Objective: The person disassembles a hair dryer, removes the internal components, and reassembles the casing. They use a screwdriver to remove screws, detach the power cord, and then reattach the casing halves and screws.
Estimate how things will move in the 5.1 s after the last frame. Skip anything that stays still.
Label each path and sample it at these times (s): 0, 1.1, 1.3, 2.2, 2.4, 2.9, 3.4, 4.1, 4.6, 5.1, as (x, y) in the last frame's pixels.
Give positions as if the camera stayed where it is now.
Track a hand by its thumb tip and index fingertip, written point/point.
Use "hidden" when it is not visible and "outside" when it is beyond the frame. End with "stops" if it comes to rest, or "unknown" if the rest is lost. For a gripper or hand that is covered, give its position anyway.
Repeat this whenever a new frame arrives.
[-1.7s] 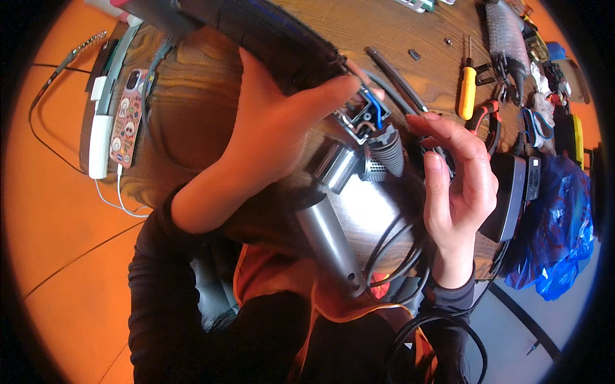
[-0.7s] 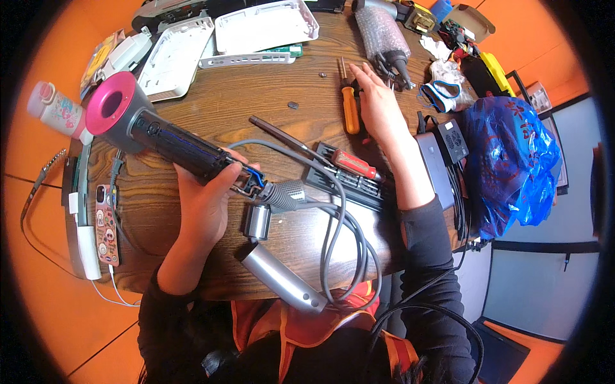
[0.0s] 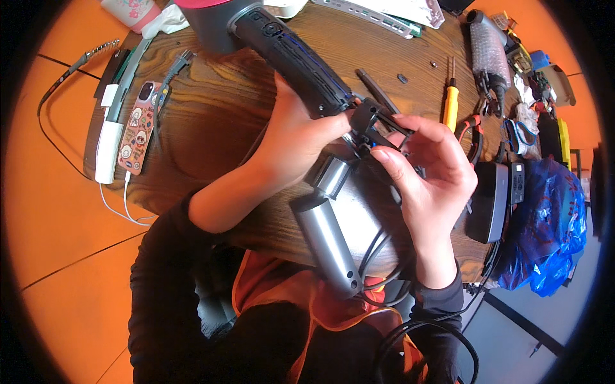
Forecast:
hair dryer with pink ring and black inner handle: (288, 56) (295, 63) (300, 63) (297, 60) (298, 62) (301, 61) (300, 56) (302, 61) (294, 60) (301, 62)
small black plastic casing half: (379, 125) (367, 129) (370, 128) (371, 121) (373, 121) (375, 127) (456, 104) (413, 135) (394, 126) (378, 126)
grey power cord with ribbed strain relief: (377, 252) (367, 254) (366, 253) (407, 171) (408, 163) (407, 168) (395, 167) (394, 169) (389, 162) (417, 170)
left hand: (351, 111)/(318, 65) (349, 112)/(318, 69) (354, 115)/(331, 72) (339, 85)/(342, 66) (342, 86)/(340, 64) (349, 95)/(343, 69) (339, 77)/(354, 73) (344, 86)/(358, 75) (342, 86)/(347, 68) (340, 87)/(341, 67)
right hand: (372, 152)/(395, 120) (358, 156)/(380, 109) (364, 155)/(386, 109) (381, 147)/(386, 110) (377, 149)/(399, 101) (380, 150)/(398, 107) (455, 126)/(468, 82) (423, 135)/(436, 128) (400, 149)/(409, 105) (388, 154)/(400, 122)

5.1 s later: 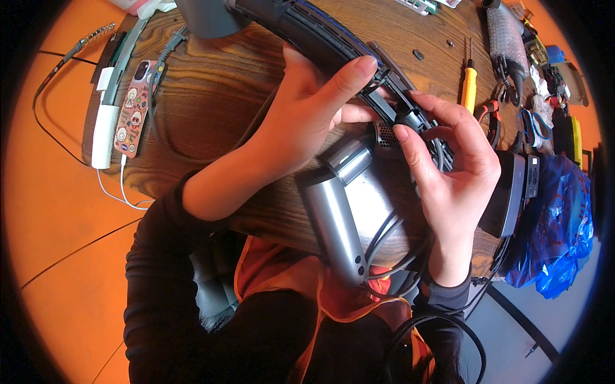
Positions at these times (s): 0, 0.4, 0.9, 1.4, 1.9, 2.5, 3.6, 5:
hair dryer with pink ring and black inner handle: (307, 29) (306, 28) (302, 32) (308, 31) (322, 26) (334, 33) (328, 39) (325, 37)
small black plastic casing half: (395, 102) (393, 101) (390, 100) (393, 103) (417, 113) (418, 120) (436, 111) (422, 102)
grey power cord with ribbed strain relief: (437, 154) (436, 152) (431, 162) (433, 160) (412, 188) (407, 176) (409, 172) (417, 173)
left hand: (353, 56)/(353, 36) (351, 52)/(358, 33) (352, 56)/(356, 34) (352, 55)/(362, 32) (356, 44)/(370, 25) (376, 62)/(377, 39) (389, 41)/(364, 20) (358, 41)/(380, 43)
right hand: (405, 134)/(420, 99) (404, 132)/(419, 99) (403, 134)/(413, 93) (406, 134)/(410, 87) (408, 143)/(429, 88) (417, 153)/(432, 97) (437, 133)/(456, 98) (451, 138)/(446, 108)

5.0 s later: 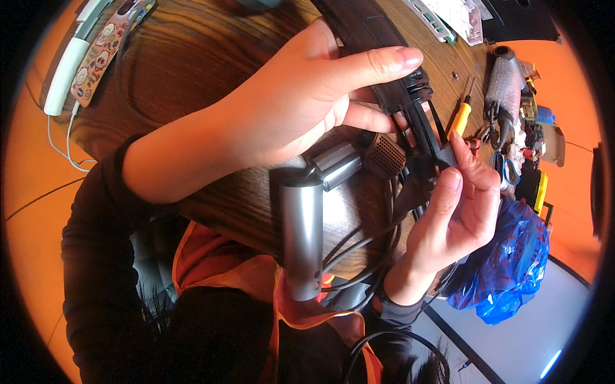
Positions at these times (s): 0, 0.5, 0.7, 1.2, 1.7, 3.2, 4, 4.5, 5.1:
hair dryer with pink ring and black inner handle: (360, 24) (355, 8) (363, 8) outside outside outside outside outside outside
small black plastic casing half: (434, 127) (424, 136) (420, 146) (414, 147) (421, 144) (393, 83) (396, 88) (421, 91) (452, 120)
grey power cord with ribbed strain relief: (411, 195) (430, 203) (430, 222) (374, 270) (378, 271) (415, 145) (426, 154) (441, 139) (447, 178)
left hand: (400, 43)/(411, 53) (399, 46)/(421, 54) (397, 45)/(425, 65) (405, 44)/(421, 38) (397, 48)/(414, 19) (368, 2)/(373, 7) (359, 11)/(378, 32) (385, 16)/(398, 31) (426, 50)/(434, 47)
right hand: (456, 170)/(454, 139) (384, 164)/(456, 138) (389, 170)/(458, 156) (400, 173)/(432, 174) (391, 181)/(457, 157) (402, 161)/(441, 132) (409, 167)/(441, 156) (433, 144)/(443, 144) (410, 253)/(466, 231)

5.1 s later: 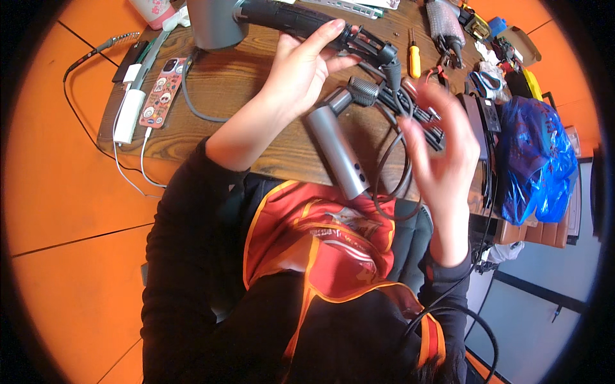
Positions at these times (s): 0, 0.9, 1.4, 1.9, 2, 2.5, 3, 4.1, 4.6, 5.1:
hair dryer with pink ring and black inner handle: (283, 16) (275, 45) (264, 122) (280, 183) (279, 186) (331, 118) (331, 144) (317, 115) (328, 81) (321, 83)
small black plastic casing half: (370, 45) (368, 69) (363, 93) (349, 126) (351, 127) (366, 114) (361, 130) (347, 124) (343, 87) (336, 83)
grey power cord with ribbed strain relief: (393, 75) (388, 158) (384, 164) (384, 167) (382, 166) (395, 151) (390, 121) (373, 129) (367, 105) (371, 95)
left hand: (332, 24)/(340, 21) (332, 54)/(332, 36) (302, 125)/(315, 92) (321, 162)/(326, 156) (344, 166)/(330, 160) (357, 127)/(331, 149) (355, 152)/(347, 134) (340, 135)/(321, 129) (353, 106)/(335, 82) (339, 107)/(335, 72)
right hand: (399, 125)/(415, 86) (367, 97)/(377, 48) (360, 102)/(351, 70) (361, 121)/(345, 103) (363, 121)/(345, 104) (370, 136)/(359, 88) (381, 144)/(370, 111) (346, 140)/(345, 93) (350, 112)/(361, 80) (364, 106)/(378, 77)

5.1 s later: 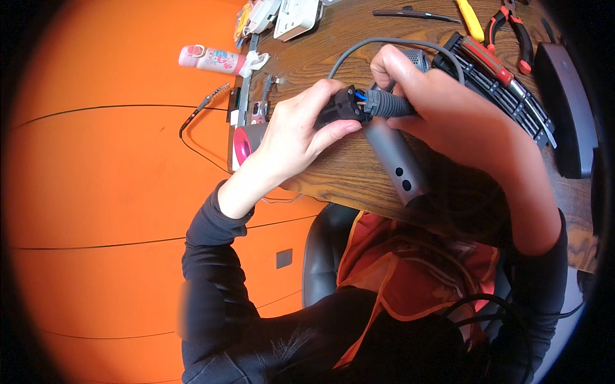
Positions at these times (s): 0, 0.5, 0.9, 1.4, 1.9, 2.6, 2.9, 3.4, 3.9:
hair dryer with pink ring and black inner handle: (327, 113) (329, 111) (336, 112) (337, 115) (334, 117) (280, 125) (276, 128) (290, 110) (273, 118)
small black plastic casing half: (346, 104) (346, 103) (351, 103) (354, 103) (349, 104) (354, 82) (350, 74) (360, 54) (308, 89)
grey power cord with ribbed strain relief: (386, 104) (382, 98) (383, 101) (385, 104) (390, 107) (407, 103) (409, 100) (411, 94) (411, 92)
left hand: (359, 130)/(343, 91) (357, 128)/(343, 91) (365, 129)/(353, 89) (367, 125)/(356, 90) (362, 124)/(347, 91) (363, 103)/(349, 76) (369, 95)/(346, 71) (379, 65)/(355, 57) (350, 103)/(322, 64)
right hand: (389, 118)/(378, 80) (398, 103)/(394, 82) (399, 109)/(394, 88) (401, 113)/(394, 93) (393, 109)/(399, 103) (418, 110)/(423, 102) (420, 106)/(406, 88) (416, 102)/(414, 93) (415, 95)/(413, 84)

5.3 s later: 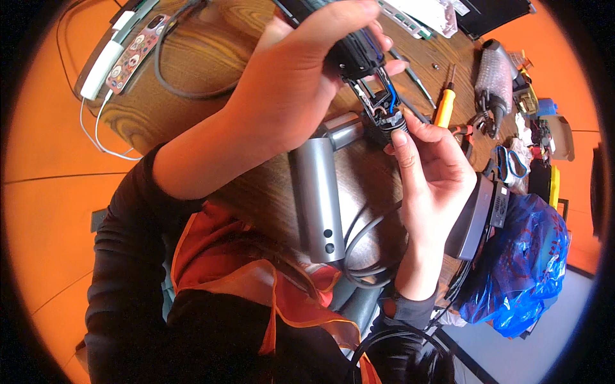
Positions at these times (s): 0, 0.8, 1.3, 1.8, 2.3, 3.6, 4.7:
hair dryer with pink ring and black inner handle: (346, 46) (339, 29) (350, 35) (348, 37) (342, 31) (356, 36) (337, 30)
grey power cord with ribbed strain relief: (395, 129) (397, 129) (397, 135) (392, 129) (405, 131) (409, 142) (406, 136)
left hand: (358, 17)/(357, 7) (389, 65)/(383, 32) (402, 79)/(388, 36) (399, 75)/(385, 29) (397, 53)/(375, 19) (386, 47)/(383, 18) (387, 37)/(376, 18)
right hand: (397, 136)/(403, 120) (393, 138)/(406, 129) (398, 139)/(407, 126) (390, 139)/(404, 131) (400, 141)/(417, 121) (411, 143)/(449, 113) (401, 135)/(413, 100)

